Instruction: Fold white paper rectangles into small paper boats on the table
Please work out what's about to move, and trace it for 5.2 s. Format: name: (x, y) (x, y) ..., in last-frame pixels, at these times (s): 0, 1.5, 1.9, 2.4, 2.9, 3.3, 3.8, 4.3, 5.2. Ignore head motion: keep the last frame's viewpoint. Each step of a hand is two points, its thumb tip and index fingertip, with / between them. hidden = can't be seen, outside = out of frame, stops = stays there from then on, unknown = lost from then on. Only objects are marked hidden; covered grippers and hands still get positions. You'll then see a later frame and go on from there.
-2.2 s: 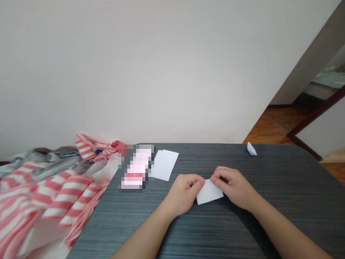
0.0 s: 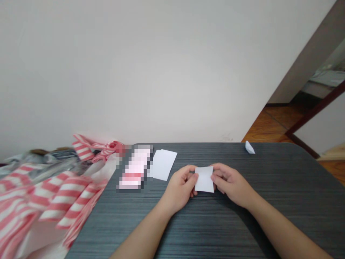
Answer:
folded white paper: (204, 179) (206, 179) (206, 180) (206, 180) (206, 181) (208, 187) stops
left hand: (200, 174)/(201, 175) (200, 175)/(201, 188) (200, 175)/(201, 187) (200, 175)/(200, 187) (202, 176)/(201, 186) (205, 182)/(205, 194) stops
right hand: (210, 177)/(204, 173) (209, 179)/(204, 177) (209, 178)/(204, 177) (208, 180)/(203, 176) (208, 178)/(204, 177) (206, 179)/(204, 184) (206, 179)/(205, 184) (206, 179)/(206, 185) (206, 178)/(209, 186)

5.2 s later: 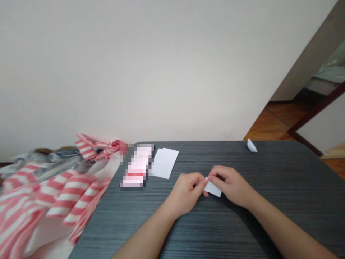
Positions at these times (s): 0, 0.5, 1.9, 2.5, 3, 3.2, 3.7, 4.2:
folded white paper: (212, 188) (212, 185) (210, 183) (208, 183) (208, 181) (209, 178) (208, 185) (208, 189)
left hand: (207, 181)/(207, 195) (206, 179)/(206, 191) (205, 177)/(203, 187) (205, 175)/(206, 186) (204, 174)/(205, 184) (204, 175)/(203, 188) (206, 178)/(205, 188) (206, 180)/(204, 192)
right hand: (209, 177)/(212, 186) (212, 176)/(213, 183) (216, 176)/(218, 184) (214, 175)/(218, 184) (215, 176)/(218, 185) (215, 173)/(220, 183) (213, 180)/(217, 189) (209, 180)/(213, 189)

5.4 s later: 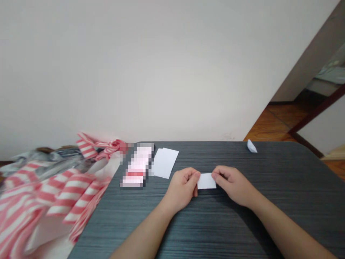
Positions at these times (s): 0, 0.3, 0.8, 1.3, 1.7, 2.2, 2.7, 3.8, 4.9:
left hand: (200, 173)/(199, 186) (205, 180)/(206, 192) (203, 178)/(204, 188) (203, 175)/(204, 186) (204, 175)/(204, 188) (205, 176)/(203, 191) (206, 179)/(207, 189) (206, 179)/(208, 186) (206, 179)/(207, 190)
right hand: (212, 175)/(216, 184) (214, 173)/(216, 181) (211, 177)/(212, 184) (211, 184)/(209, 178) (210, 189)/(207, 188) (209, 178)/(210, 184) (211, 176)/(212, 181) (213, 173)/(214, 178) (211, 175)/(211, 180)

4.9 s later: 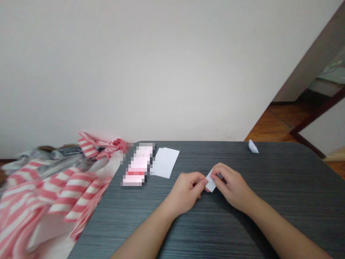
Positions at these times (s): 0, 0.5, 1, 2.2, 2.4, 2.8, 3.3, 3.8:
right hand: (213, 176)/(213, 181) (212, 181)/(209, 168) (211, 180)/(209, 174) (210, 182)/(211, 191) (212, 180)/(215, 190) (212, 178)/(215, 188) (213, 178)/(216, 187) (210, 181)/(215, 191)

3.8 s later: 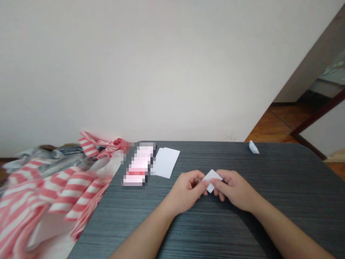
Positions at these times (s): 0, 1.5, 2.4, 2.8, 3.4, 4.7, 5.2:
left hand: (209, 181)/(209, 188) (207, 179)/(206, 189) (205, 177)/(204, 186) (204, 175)/(203, 184) (206, 177)/(205, 185) (208, 182)/(209, 191) (207, 179)/(204, 189)
right hand: (210, 181)/(215, 191) (210, 182)/(212, 189) (212, 178)/(217, 187) (213, 177)/(218, 186) (211, 179)/(217, 189) (213, 177)/(212, 181) (211, 181)/(208, 173)

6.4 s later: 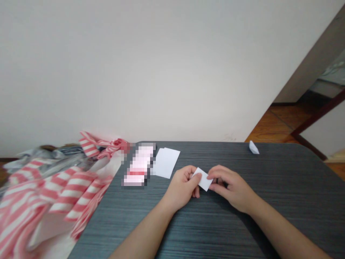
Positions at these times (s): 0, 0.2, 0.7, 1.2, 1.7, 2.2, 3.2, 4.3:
left hand: (203, 174)/(203, 179) (204, 175)/(203, 180) (207, 179)/(208, 183) (210, 182)/(209, 184) (208, 178)/(207, 183) (207, 178)/(207, 185) (207, 178)/(207, 185) (209, 182)/(209, 191)
right hand: (210, 185)/(207, 183) (211, 183)/(209, 185) (213, 176)/(213, 182) (213, 176)/(213, 181) (216, 172)/(214, 183) (213, 176)/(215, 186) (211, 179)/(214, 187) (210, 179)/(214, 190)

